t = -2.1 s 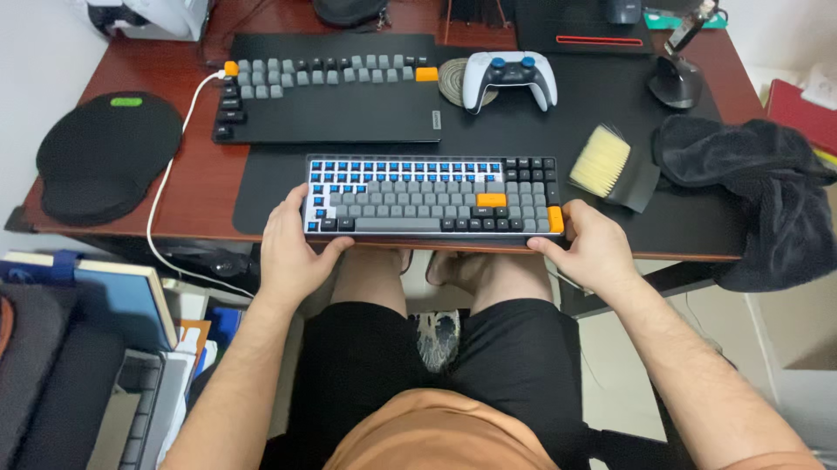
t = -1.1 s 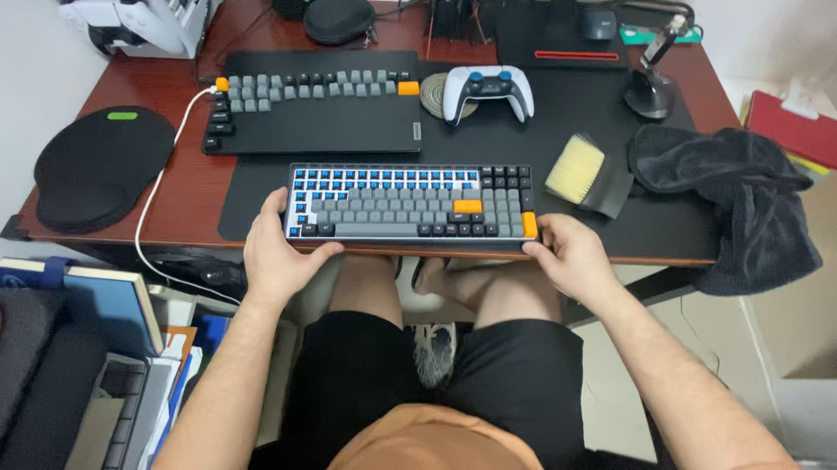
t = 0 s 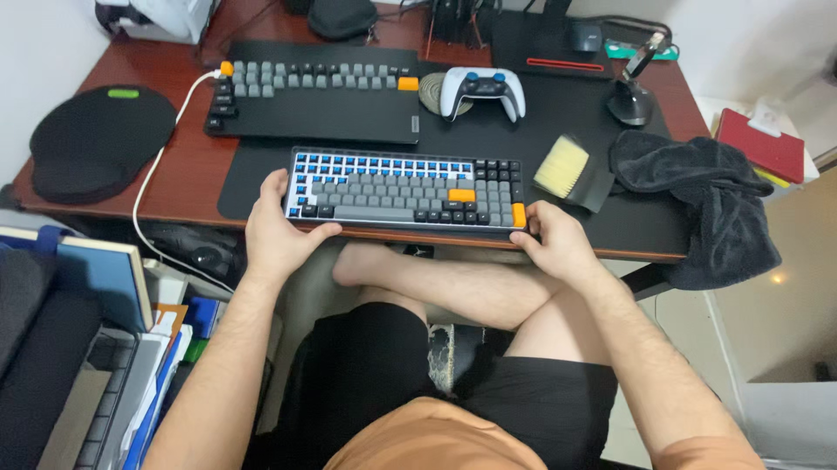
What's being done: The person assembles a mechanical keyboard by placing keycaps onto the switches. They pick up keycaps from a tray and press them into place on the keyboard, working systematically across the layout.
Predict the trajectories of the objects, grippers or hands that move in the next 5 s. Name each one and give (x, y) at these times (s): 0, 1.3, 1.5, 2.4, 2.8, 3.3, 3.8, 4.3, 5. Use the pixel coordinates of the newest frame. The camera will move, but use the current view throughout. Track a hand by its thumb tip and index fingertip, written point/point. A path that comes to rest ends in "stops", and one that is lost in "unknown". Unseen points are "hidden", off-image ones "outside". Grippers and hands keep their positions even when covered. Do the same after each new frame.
left hand: (338, 229)/(285, 172) (334, 217)/(286, 153) (383, 197)/(365, 153) (478, 133)/(497, 165) (458, 120)/(494, 162) (351, 88)/(404, 108) (284, 142)/(303, 146) (340, 183)/(340, 189) (338, 168)/(350, 187)
right hand: (513, 238)/(526, 218) (504, 235)/(535, 215) (495, 204)/(527, 181) (490, 175)/(483, 163) (491, 165)/(485, 159) (493, 155)/(492, 149) (471, 165)/(473, 160) (353, 187)/(353, 175) (366, 192)/(356, 181)

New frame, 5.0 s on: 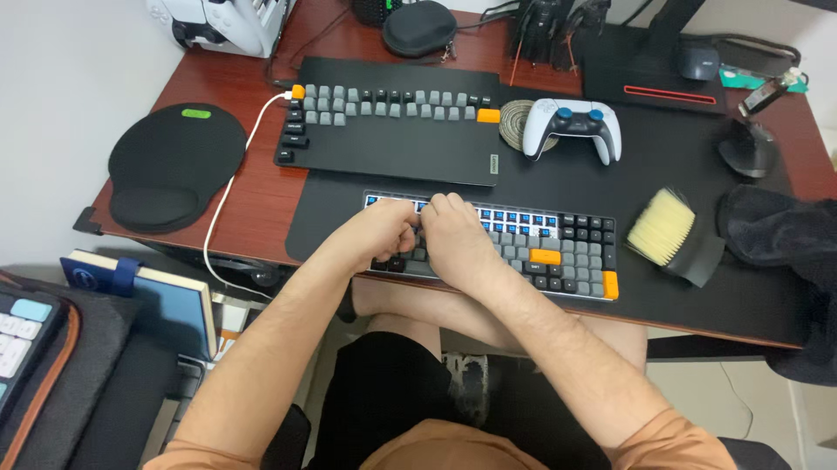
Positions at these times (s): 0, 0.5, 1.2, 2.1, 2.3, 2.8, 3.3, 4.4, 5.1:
gray keycap: hidden (416, 202) (359, 117) (353, 119) stops
gray keycap: hidden hidden hidden hidden hidden hidden hidden (389, 138) (372, 117)
left hand: (409, 212)/(419, 232) (412, 196)/(416, 215) (346, 142)/(344, 126) (413, 219)/(413, 233) (416, 218)/(415, 233) (428, 222)/(426, 241) (431, 215)/(423, 235) (349, 147)/(347, 143) (352, 168)/(345, 157)
right hand: (437, 239)/(426, 226) (418, 209)/(418, 201) (363, 122)/(367, 115) (434, 235)/(437, 216) (429, 236)/(431, 221) (444, 238)/(435, 226) (440, 237)/(437, 229) (394, 149)/(397, 137) (375, 123)/(380, 114)

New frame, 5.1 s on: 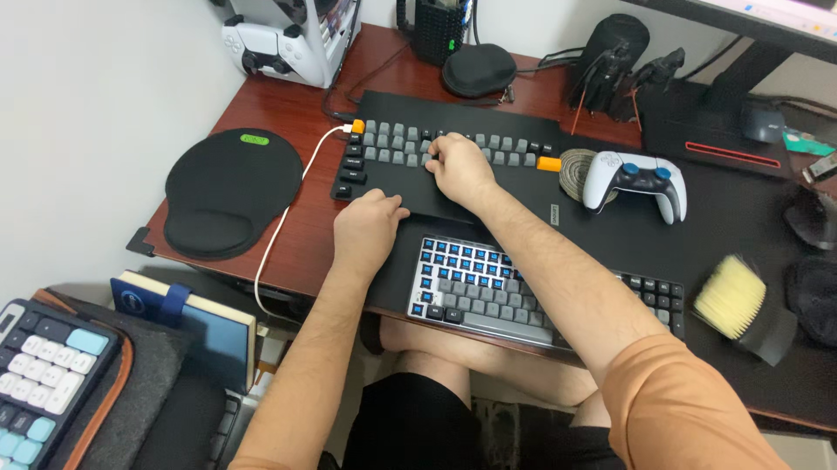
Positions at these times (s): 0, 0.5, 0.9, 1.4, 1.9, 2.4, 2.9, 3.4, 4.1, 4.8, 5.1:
gray keycap: hidden hidden hidden hidden hidden (484, 234) (442, 162) stops
left hand: (405, 212)/(398, 200) (397, 215)/(390, 216) (501, 291)/(500, 285) (517, 280)/(500, 291) (516, 274)/(502, 278) (471, 226)/(476, 234) (405, 209)/(400, 216) (405, 215)/(402, 219) (500, 267)/(494, 277) (522, 284)/(515, 282) (545, 273)/(516, 290)
right hand: (428, 165)/(433, 156) (490, 193)/(500, 180) (527, 297)/(528, 278) (525, 305)/(520, 296) (524, 299)/(518, 284) (490, 247)/(490, 232) (442, 169)/(447, 160) (439, 171)/(444, 159) (530, 289)/(530, 272) (541, 303)/(536, 294) (543, 306)/(538, 290)

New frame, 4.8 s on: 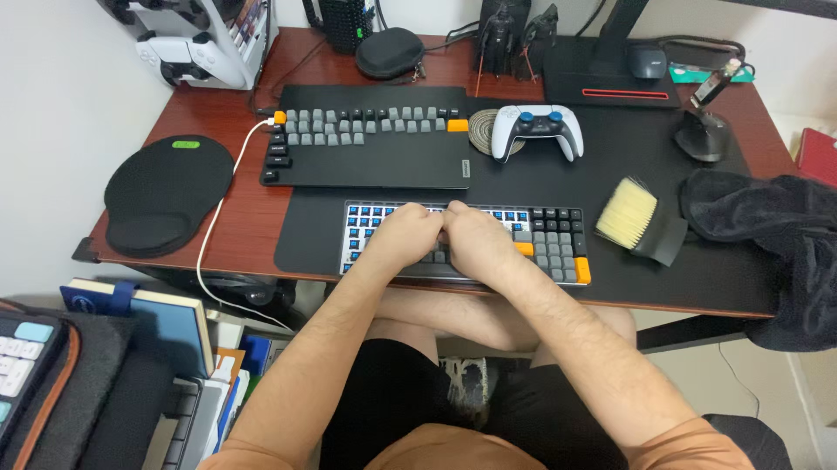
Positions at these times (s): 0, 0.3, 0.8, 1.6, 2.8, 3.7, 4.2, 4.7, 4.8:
gray keycap: hidden hidden (410, 192) (370, 138) stops
left hand: (436, 229)/(434, 230) (448, 212)/(433, 235) (404, 184)/(405, 204) (345, 177)/(351, 181) (444, 224)/(441, 236) (452, 212)/(445, 225) (460, 205)/(448, 225) (445, 198)/(446, 230) (446, 193)/(448, 227)
right hand: (451, 240)/(446, 233) (456, 244)/(450, 231) (406, 205)/(409, 195) (373, 147)/(380, 138) (452, 240)/(457, 235) (468, 245)/(459, 228) stops

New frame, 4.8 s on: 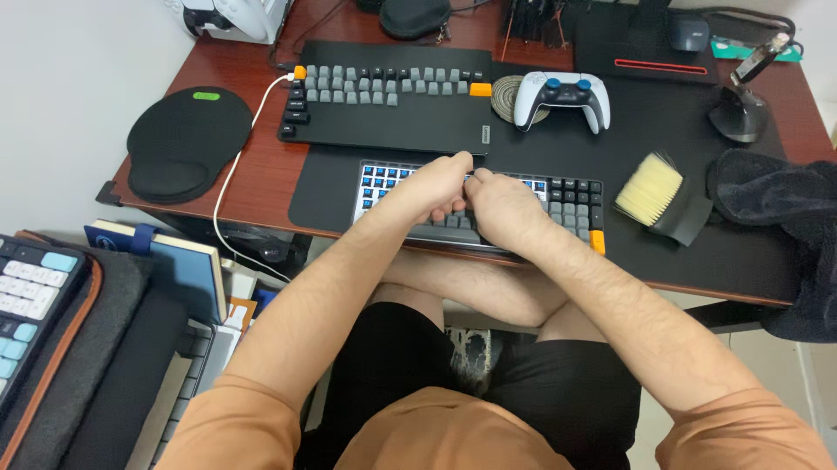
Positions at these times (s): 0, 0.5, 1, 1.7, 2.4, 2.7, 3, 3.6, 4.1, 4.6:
gray keycap: hidden hidden (435, 148) (406, 103) stops
gray keycap: hidden hidden hidden hidden hidden hidden hidden hidden (445, 151) (418, 104)
left hand: (466, 160)/(466, 195) (462, 154)/(460, 191) (433, 139)/(438, 152) (383, 132)/(391, 142) (427, 174)/(432, 192) (475, 187)/(467, 196) (487, 188)/(473, 201) (491, 187)/(479, 196) (446, 137)/(446, 155) (385, 125)/(388, 135)
right hand: (483, 210)/(476, 196) (481, 199)/(476, 190) (434, 158)/(436, 145) (407, 112)/(411, 102) (473, 178)/(472, 167) (484, 207)/(488, 194) (492, 204)/(499, 202) (503, 209)/(496, 198) (445, 154)/(445, 144) (419, 112)/(421, 101)

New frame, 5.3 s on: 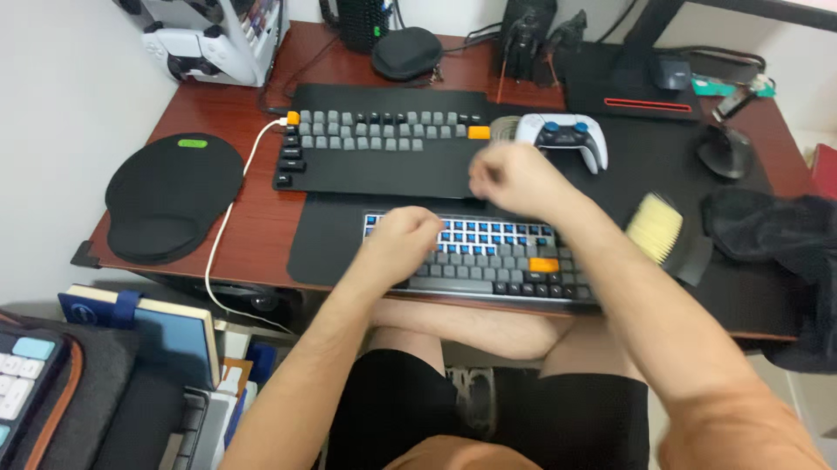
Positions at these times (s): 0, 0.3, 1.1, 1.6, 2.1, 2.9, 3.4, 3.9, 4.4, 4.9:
gray keycap: hidden hidden hidden (499, 216) (437, 153) (435, 144) stops
left hand: (434, 223)/(438, 235) (500, 234)/(485, 243) (505, 251)/(501, 250) (502, 215)/(487, 236) (424, 177)/(415, 184) (424, 196)/(417, 204) (494, 237)/(483, 252) (530, 260)/(517, 263) (515, 257)/(508, 257) (523, 225)/(510, 239)
right hand: (475, 188)/(478, 181) (514, 264)/(513, 242) (517, 264)/(510, 246) (507, 235)/(510, 226) (437, 163)/(441, 151) (438, 153)/(442, 135) (519, 264)/(516, 243) (536, 264)/(528, 253) (534, 267)/(525, 248) (542, 254)/(534, 237)

